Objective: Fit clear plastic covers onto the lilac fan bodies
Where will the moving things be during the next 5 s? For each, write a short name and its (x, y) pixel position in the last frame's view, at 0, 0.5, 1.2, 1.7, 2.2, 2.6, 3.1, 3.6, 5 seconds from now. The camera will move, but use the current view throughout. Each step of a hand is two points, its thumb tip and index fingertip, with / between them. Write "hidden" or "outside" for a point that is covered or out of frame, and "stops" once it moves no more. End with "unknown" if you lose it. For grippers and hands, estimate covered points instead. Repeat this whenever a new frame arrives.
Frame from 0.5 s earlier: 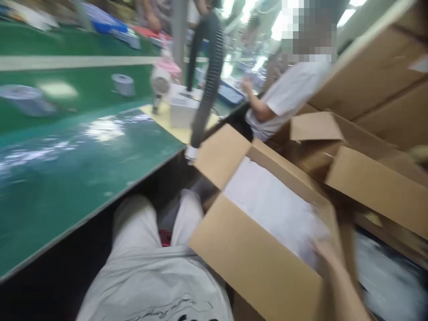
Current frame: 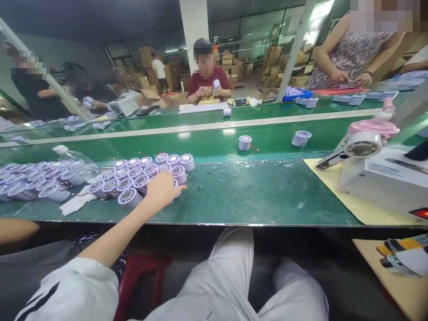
lilac fan body: (170, 185) (200, 199) (280, 265) (292, 292) (296, 299) (319, 286) (367, 265) (337, 314) (332, 318)
clear plastic cover: hidden (296, 291) (298, 286) (320, 314) (316, 320) (341, 311) (377, 283) outside outside
left hand: (184, 184)/(172, 181) (209, 210)/(208, 177) (296, 295)/(301, 249) outside/(306, 281) outside/(314, 284) (317, 306)/(325, 262) (368, 272)/(368, 250) outside/(372, 308) outside/(342, 296)

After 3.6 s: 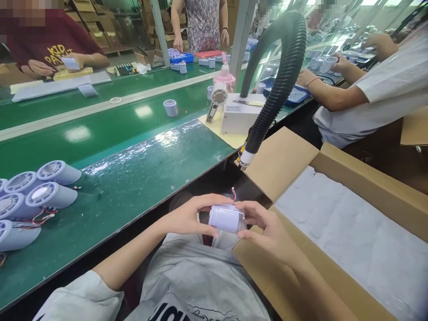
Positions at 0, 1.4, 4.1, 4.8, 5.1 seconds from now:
lilac fan body: (224, 218) (222, 224) (154, 114) stops
lilac fan body: (59, 173) (59, 173) (168, 191) (206, 216) (208, 215)
clear plastic cover: (237, 220) (231, 226) (153, 116) stops
left hand: (220, 242)/(235, 201) (220, 244)/(225, 206) (160, 177)/(178, 185) (210, 236)/(213, 203) (209, 231)/(214, 199)
right hand: (236, 231)/(234, 208) (234, 245)/(232, 215) (221, 222)/(213, 202) (215, 213)/(226, 224) (219, 217)/(220, 214)

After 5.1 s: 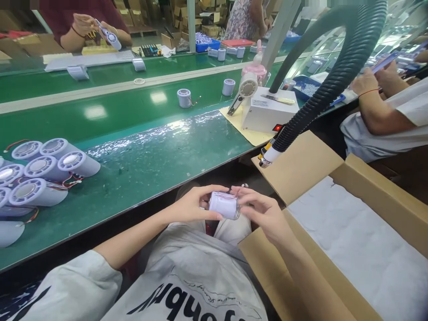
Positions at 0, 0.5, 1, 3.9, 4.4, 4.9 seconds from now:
lilac fan body: (223, 205) (226, 212) (227, 214) (190, 92) (195, 94) (195, 94)
lilac fan body: hidden hidden hidden hidden (168, 109) (242, 147)
clear plastic cover: (236, 207) (239, 215) (238, 217) (190, 96) (195, 96) (195, 96)
left hand: (224, 220)/(230, 191) (223, 233)/(236, 196) (222, 236)/(236, 197) (205, 89)/(202, 91) (180, 92)/(175, 92) (239, 130)/(250, 141)
right hand: (236, 208)/(236, 206) (235, 225)/(234, 203) (241, 216)/(237, 204) unknown

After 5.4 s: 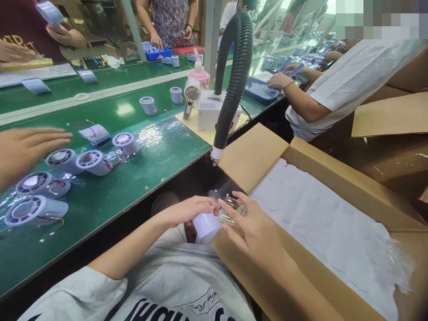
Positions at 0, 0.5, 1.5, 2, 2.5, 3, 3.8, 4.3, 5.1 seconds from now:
lilac fan body: (207, 226) (211, 216) (216, 226) (217, 229) (215, 193) (209, 175) (212, 203) (215, 222) (217, 227)
clear plastic cover: (231, 210) (229, 225) (235, 229) (230, 231) (225, 199) (216, 180) (221, 205) (225, 223) (228, 228)
left hand: (216, 211)/(219, 217) (218, 239)/(220, 205) (214, 250)/(223, 208) (212, 254)/(225, 211) (211, 201)/(216, 178) (208, 182)/(209, 164) (207, 220)/(217, 189) (207, 245)/(223, 203) (210, 250)/(222, 208)
right hand: (228, 220)/(219, 201) (228, 215)/(226, 230) (228, 241)/(224, 215) (230, 233)/(225, 218) (226, 192)/(223, 191) (219, 175)/(214, 175) (221, 219)/(221, 200) (229, 224)/(226, 211) (232, 212)/(218, 235)

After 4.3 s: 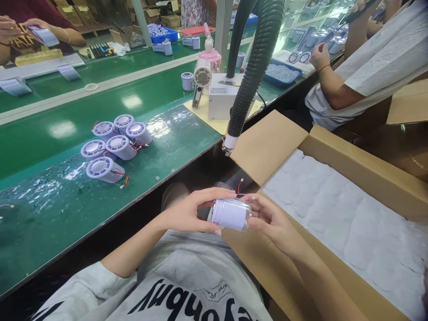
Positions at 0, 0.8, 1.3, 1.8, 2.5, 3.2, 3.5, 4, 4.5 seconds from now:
lilac fan body: (229, 214) (230, 219) (226, 173) (220, 170) (220, 163) (224, 192) (225, 203) (222, 211) (226, 223)
clear plastic cover: (239, 216) (242, 221) (232, 177) (225, 173) (224, 167) (232, 193) (234, 204) (228, 213) (230, 223)
left hand: (220, 237)/(238, 196) (224, 243)/(236, 200) (225, 176)/(228, 158) (217, 177)/(221, 159) (223, 166)/(227, 153) (223, 206)/(222, 177) (221, 225)/(222, 185) (217, 214)/(220, 191) (218, 243)/(226, 197)
right hand: (244, 217)/(240, 203) (245, 204)/(231, 227) (232, 172)/(223, 180) (226, 168)/(218, 176) (220, 162)/(215, 174) (242, 177)/(225, 181) (249, 190)/(229, 189) (230, 239)/(232, 212) (233, 241)/(228, 212)

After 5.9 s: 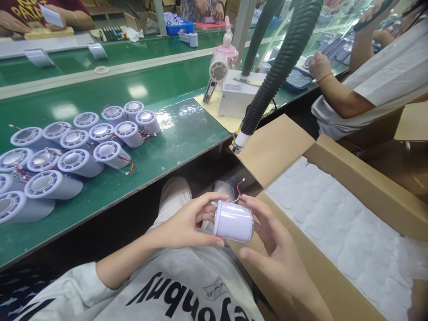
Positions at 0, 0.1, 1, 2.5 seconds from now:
lilac fan body: (233, 221) (233, 223) (233, 229) (252, 257)
clear plastic cover: (237, 222) (237, 224) (237, 230) (257, 259)
left hand: (226, 248)/(231, 200) (224, 248)/(231, 202) (228, 255)/(231, 210) (255, 286)/(255, 237)
right hand: (238, 244)/(245, 203) (240, 242)/(242, 200) (258, 235)/(238, 212) (268, 245)/(245, 234)

